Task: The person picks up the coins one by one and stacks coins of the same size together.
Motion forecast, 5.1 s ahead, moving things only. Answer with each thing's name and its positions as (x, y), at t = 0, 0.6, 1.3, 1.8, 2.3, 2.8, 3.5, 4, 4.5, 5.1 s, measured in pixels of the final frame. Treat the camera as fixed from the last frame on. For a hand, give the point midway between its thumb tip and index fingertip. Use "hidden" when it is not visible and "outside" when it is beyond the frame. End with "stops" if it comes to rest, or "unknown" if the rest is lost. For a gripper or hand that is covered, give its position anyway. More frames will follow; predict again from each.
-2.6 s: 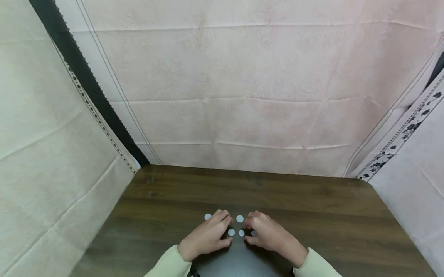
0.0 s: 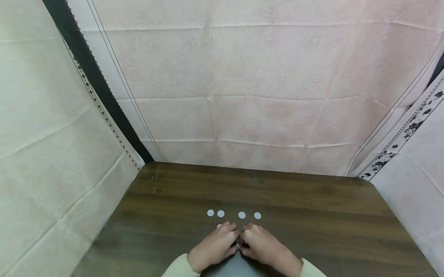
small silver coin: (256, 229) (256, 229) (256, 229) (256, 229) (256, 229) (254, 229) (255, 229) (255, 229) (253, 230) (249, 235)
right hand: (241, 250) (235, 252) (241, 246) (252, 237) (255, 233) (256, 231) (257, 232) (258, 230) (256, 233) (250, 239)

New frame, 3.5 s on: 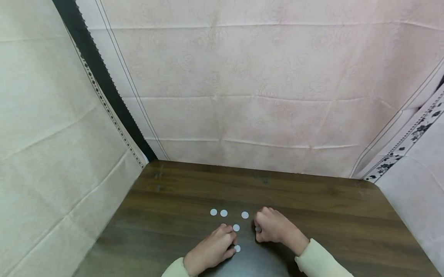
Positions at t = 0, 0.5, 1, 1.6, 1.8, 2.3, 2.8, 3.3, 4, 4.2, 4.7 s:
small silver coin: (258, 229) (258, 229) (256, 230) (252, 235) (251, 237) (246, 244) (243, 247) (240, 248) stops
right hand: (260, 233) (261, 231) (259, 233) (253, 239) (250, 240) (246, 246) (243, 250) (242, 251) stops

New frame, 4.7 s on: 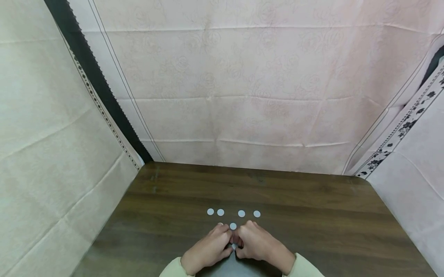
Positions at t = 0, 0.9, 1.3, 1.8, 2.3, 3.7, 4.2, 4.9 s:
left hand: (229, 245) (229, 247) (229, 247) (230, 247) (227, 240) (219, 227) (219, 226) (217, 231)

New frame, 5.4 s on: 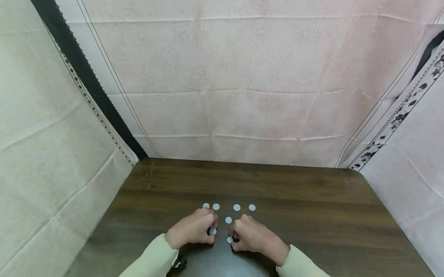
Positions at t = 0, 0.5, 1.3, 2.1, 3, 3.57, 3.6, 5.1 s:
left hand: (211, 232) (210, 239) (211, 241) stops
right hand: (231, 242) (231, 242) (231, 242) (229, 242) (230, 242) (231, 226) (231, 226) (230, 222)

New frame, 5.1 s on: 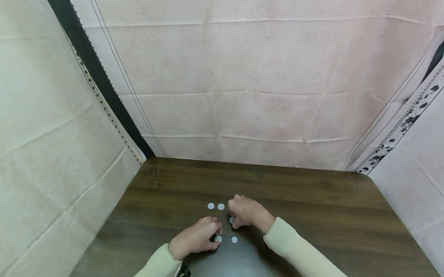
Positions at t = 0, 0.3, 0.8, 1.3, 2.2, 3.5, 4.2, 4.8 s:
large silver coin: (232, 220) (233, 220) (233, 220) (235, 221) (234, 229) (221, 238) stops
right hand: (235, 222) (235, 222) (236, 222) (236, 223) (236, 232) (226, 239) (222, 241) (223, 241)

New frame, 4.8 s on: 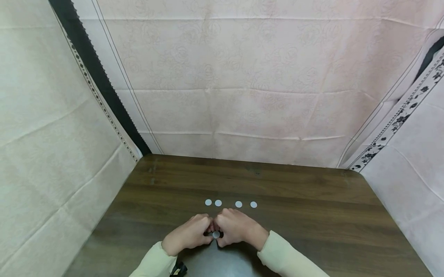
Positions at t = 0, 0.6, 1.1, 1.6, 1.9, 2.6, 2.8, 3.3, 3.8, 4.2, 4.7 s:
left hand: (209, 236) (209, 237) (209, 236) (206, 230) (203, 216) (205, 203) (205, 203) (207, 204) (206, 204) (206, 206) (204, 208)

